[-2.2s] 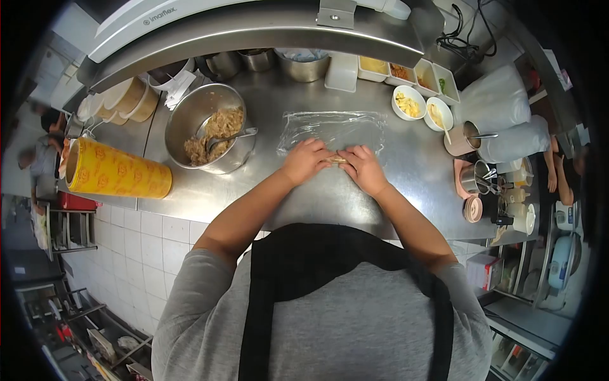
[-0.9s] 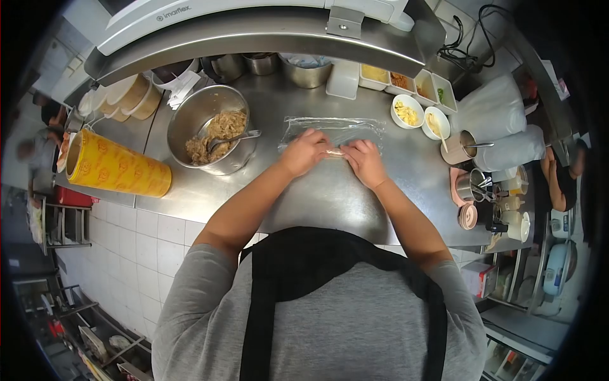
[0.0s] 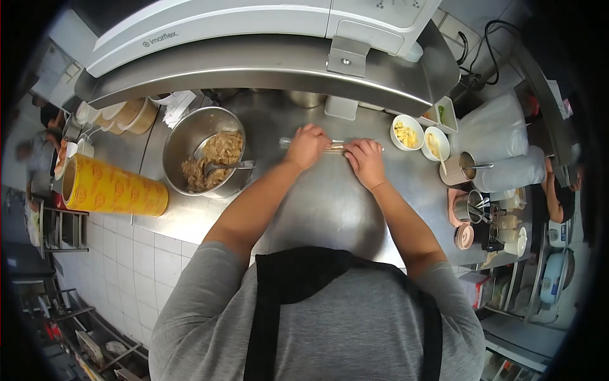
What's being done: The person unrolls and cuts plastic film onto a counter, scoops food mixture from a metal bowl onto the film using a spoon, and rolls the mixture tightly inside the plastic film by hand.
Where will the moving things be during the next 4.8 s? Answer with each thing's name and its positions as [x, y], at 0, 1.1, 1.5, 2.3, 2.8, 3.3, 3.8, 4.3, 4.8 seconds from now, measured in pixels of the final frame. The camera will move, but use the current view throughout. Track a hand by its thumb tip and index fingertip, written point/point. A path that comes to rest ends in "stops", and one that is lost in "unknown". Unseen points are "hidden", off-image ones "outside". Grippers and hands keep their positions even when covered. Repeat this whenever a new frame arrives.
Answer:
food log wrapped in clear film: [336, 147] [331, 204] [328, 216] [330, 154] [332, 138] [332, 143] [328, 174] [317, 257] [323, 171]
left hand: [326, 147]/[329, 141] [285, 202]/[284, 193] [288, 218]/[287, 215] [293, 151]/[291, 147] [296, 133]/[296, 131] [298, 135]/[296, 131] [295, 171]/[290, 171] [279, 248]/[276, 245] [283, 169]/[282, 166]
right hand: [347, 153]/[345, 144] [375, 205]/[377, 195] [367, 221]/[370, 217] [361, 151]/[366, 153] [363, 141]/[361, 137] [360, 156]/[361, 148] [363, 174]/[359, 173] [355, 262]/[356, 260] [353, 173]/[359, 173]

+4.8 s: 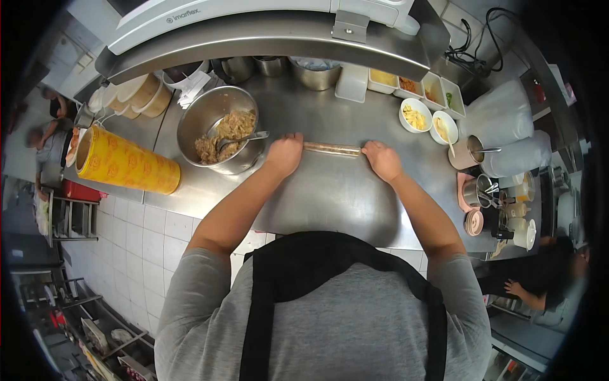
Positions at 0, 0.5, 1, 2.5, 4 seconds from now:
food log wrapped in clear film: [333, 149] [336, 117] [342, 181] [341, 188] [350, 177]
left hand: [295, 147]/[294, 143] [303, 119]/[302, 118] [305, 180]/[305, 179] [316, 186]/[315, 185] [333, 175]/[338, 166]
right hand: [363, 152]/[369, 151] [364, 120]/[367, 123] [368, 189]/[372, 188] [362, 186]/[362, 181] [372, 183]/[370, 175]

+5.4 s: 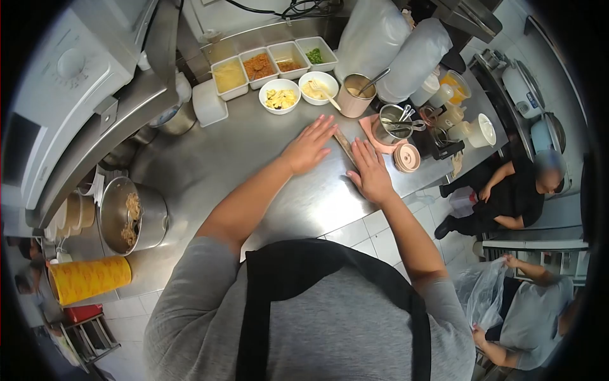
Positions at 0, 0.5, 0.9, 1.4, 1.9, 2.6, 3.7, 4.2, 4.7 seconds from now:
yellow roll of plastic film: [90, 278] [90, 278] [90, 278] [93, 273] [106, 299] [173, 289] [275, 256] stops
left hand: [327, 153]/[337, 125] [267, 203]/[264, 172] [203, 250]/[182, 223] [60, 269]/[46, 274] [91, 334]/[83, 335] [127, 333]/[126, 325] [211, 282]/[204, 285] [239, 257]/[237, 255] [240, 258]/[232, 254]
right hand: [349, 174]/[355, 144] [341, 166]/[337, 138] [340, 167]/[337, 140] [325, 156]/[324, 124] [162, 274]/[154, 262] [179, 269]/[175, 247] [261, 256]/[264, 249] [266, 252]/[267, 244] [261, 239]/[266, 233]

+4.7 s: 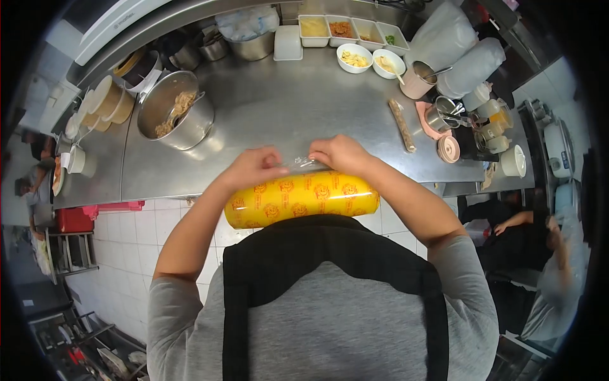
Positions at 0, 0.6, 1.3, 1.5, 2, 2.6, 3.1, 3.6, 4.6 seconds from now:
yellow roll of plastic film: [303, 199] [301, 196] [302, 196] [302, 197] [302, 195] [301, 190] [304, 166] [305, 165] [301, 167]
clear plastic film sheet: [303, 163] [294, 164] [291, 162] [290, 163] [298, 167] [295, 123] [294, 116] [295, 115] [296, 120]
left hand: [281, 170]/[273, 166] [271, 160]/[266, 162] [258, 171]/[249, 169] [256, 171]/[247, 169] [235, 173]/[235, 171] [232, 91]/[231, 90] [244, 95]/[244, 91] [244, 95]/[242, 92] [254, 186]/[220, 159]
right hand: [310, 157]/[315, 155] [310, 153]/[319, 154] [313, 146]/[323, 154] [316, 159]/[325, 163] [354, 163]/[357, 164] [345, 83]/[350, 82] [330, 83]/[335, 79] [338, 78]/[336, 76] [339, 100]/[346, 97]

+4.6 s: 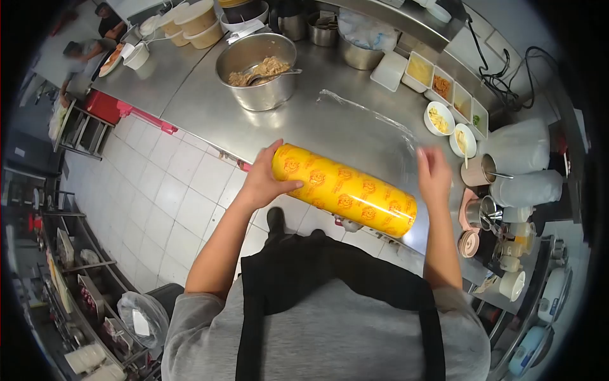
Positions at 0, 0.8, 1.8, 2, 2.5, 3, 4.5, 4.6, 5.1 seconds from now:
yellow roll of plastic film: [344, 190] [337, 213] [313, 229] [320, 230] [325, 225] [322, 224] [313, 217] [314, 215] [316, 213]
red-handled knife: hidden hidden hidden hidden hidden hidden [496, 309] [435, 326] [393, 327]
left hand: [297, 183]/[280, 140] [284, 192]/[278, 177] [277, 196]/[280, 196] [278, 197]/[280, 197] [277, 190]/[280, 190] [277, 186]/[273, 190] [268, 177]/[270, 183] stops
right hand: [413, 154]/[419, 155] [390, 244]/[390, 236] [280, 189]/[274, 184] [275, 189]/[272, 185] [285, 205]/[280, 193] [305, 198]/[300, 188] [488, 328]/[494, 322] [436, 336]/[439, 332] [388, 351]/[389, 346]

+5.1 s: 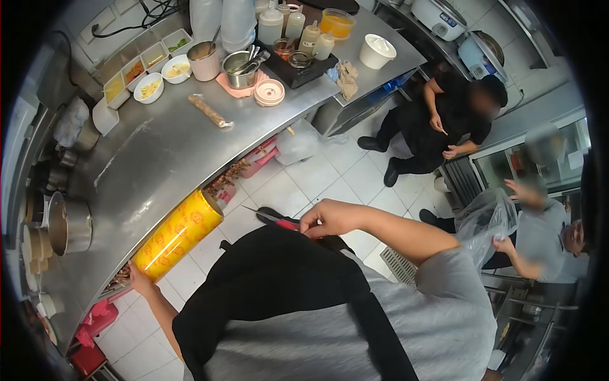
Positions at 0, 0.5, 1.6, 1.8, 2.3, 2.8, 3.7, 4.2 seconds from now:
yellow roll of plastic film: [177, 235] [185, 235] [185, 235] [185, 235] [184, 233] [172, 300] [51, 288] [48, 287]
red-handled knife: [278, 221] [264, 209] [208, 184] [192, 195] [150, 235] [109, 199] [156, 118] [130, 129]
left hand: [128, 260]/[135, 259] [133, 266]/[140, 267] [132, 264]/[139, 263] [132, 264]/[139, 263] [135, 264]/[141, 265] [134, 302]/[138, 314] unknown
right hand: [311, 238]/[307, 234] [286, 203]/[261, 203] [220, 181]/[215, 179] [204, 190]/[200, 187] [158, 232]/[158, 226] [127, 191]/[120, 189] [166, 121]/[164, 112] [66, 224]/[66, 220]

